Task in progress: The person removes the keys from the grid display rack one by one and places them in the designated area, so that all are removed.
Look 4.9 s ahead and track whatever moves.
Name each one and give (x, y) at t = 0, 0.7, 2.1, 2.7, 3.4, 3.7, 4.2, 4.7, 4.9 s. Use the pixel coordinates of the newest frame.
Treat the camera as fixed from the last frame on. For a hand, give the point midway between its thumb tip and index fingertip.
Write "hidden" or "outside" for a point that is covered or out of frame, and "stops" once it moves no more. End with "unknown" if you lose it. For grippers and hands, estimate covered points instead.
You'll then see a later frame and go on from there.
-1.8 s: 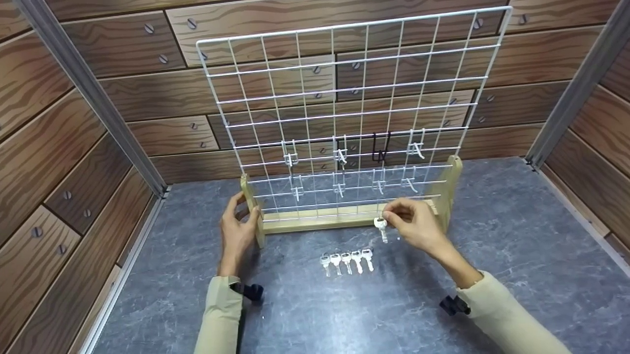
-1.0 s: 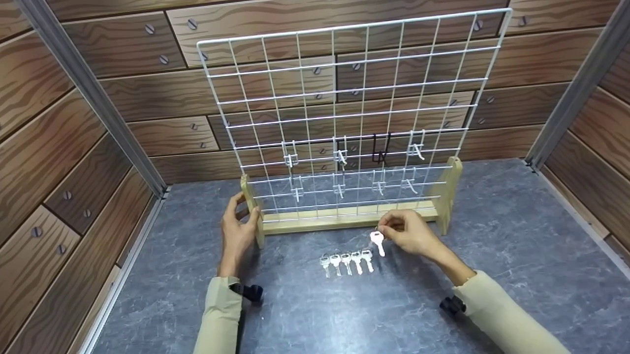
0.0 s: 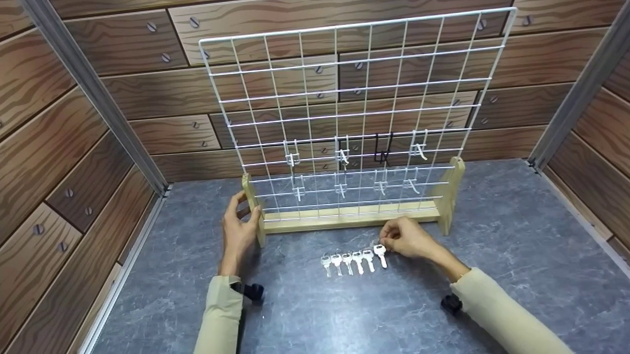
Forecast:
right hand: (390, 246) (391, 249) (384, 240) (378, 228) (373, 211) (371, 205) (365, 193) (362, 177) (360, 172)

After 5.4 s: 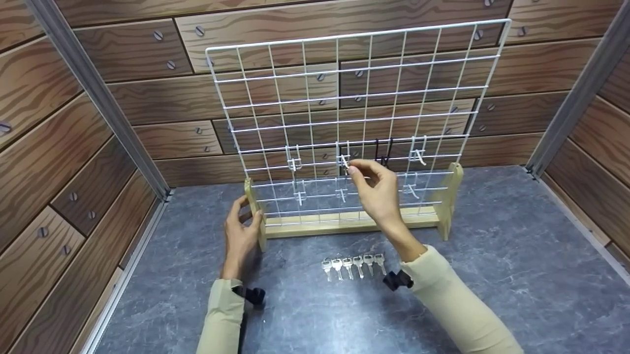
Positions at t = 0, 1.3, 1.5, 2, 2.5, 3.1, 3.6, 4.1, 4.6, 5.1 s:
silver key: (344, 171) (347, 179) (347, 182) (348, 191) (354, 200) (360, 211) (370, 218) (376, 222) (380, 231) (385, 241)
right hand: (357, 172) (358, 174) (359, 176) (362, 185) (368, 192) (374, 203) (383, 211) (389, 216) (392, 224) (397, 233)

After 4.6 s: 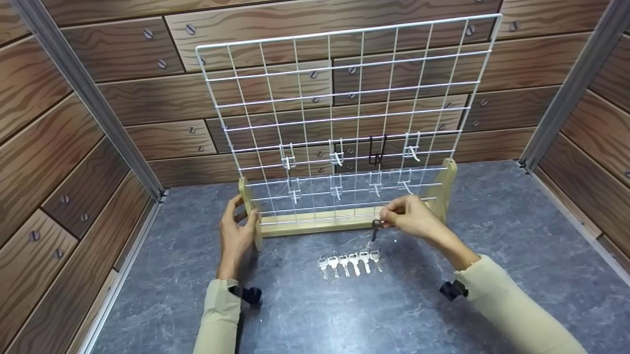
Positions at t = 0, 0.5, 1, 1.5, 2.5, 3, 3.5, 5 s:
silver key: (375, 228) (381, 237) (385, 245) (387, 253) stops
right hand: (388, 220) (392, 230) (394, 236) (397, 244) stops

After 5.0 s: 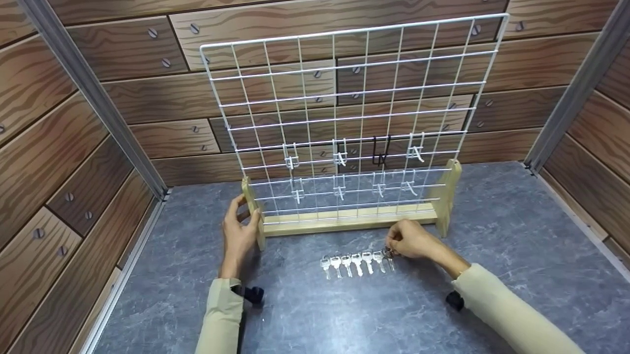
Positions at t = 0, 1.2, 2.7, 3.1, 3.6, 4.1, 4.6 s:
right hand: (397, 248) (391, 237) (362, 217) (355, 211) (340, 198) (328, 192) (317, 184)

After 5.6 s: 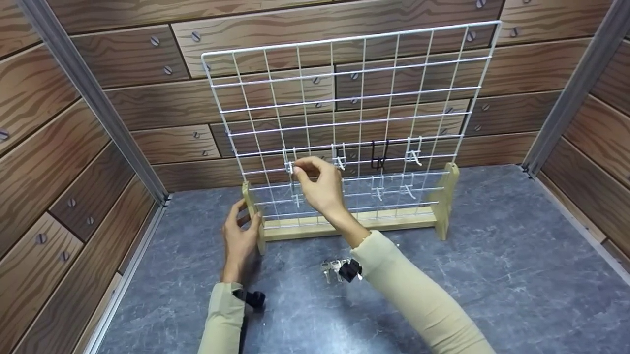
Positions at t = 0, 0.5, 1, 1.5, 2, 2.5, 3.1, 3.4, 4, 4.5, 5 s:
silver key: (292, 176) (292, 177) (294, 178) (294, 185) (295, 187) (296, 185) (304, 189) (312, 190) (329, 194) (346, 200) (364, 209)
right hand: (304, 173) (303, 172) (304, 174) (307, 176) (308, 177) (309, 179) (315, 182) (324, 183) (342, 189) (357, 196) (376, 204)

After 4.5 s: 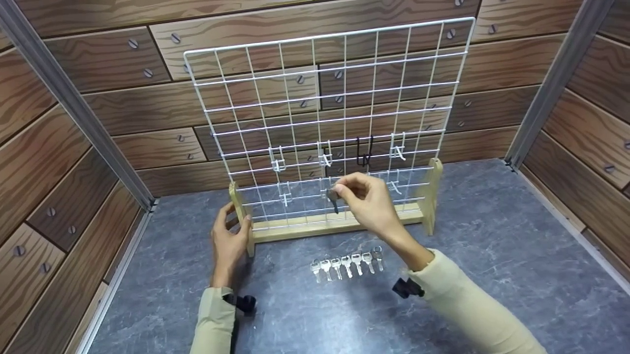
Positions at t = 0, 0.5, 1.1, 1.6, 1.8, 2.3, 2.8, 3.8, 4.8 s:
silver key: (333, 199) (352, 207) (368, 219) (377, 232) (379, 237) (385, 244) (387, 249) (389, 256) (389, 256)
right hand: (343, 193) (363, 201) (380, 214) (389, 224) (391, 228) (394, 235) (394, 242) (398, 250) (399, 249)

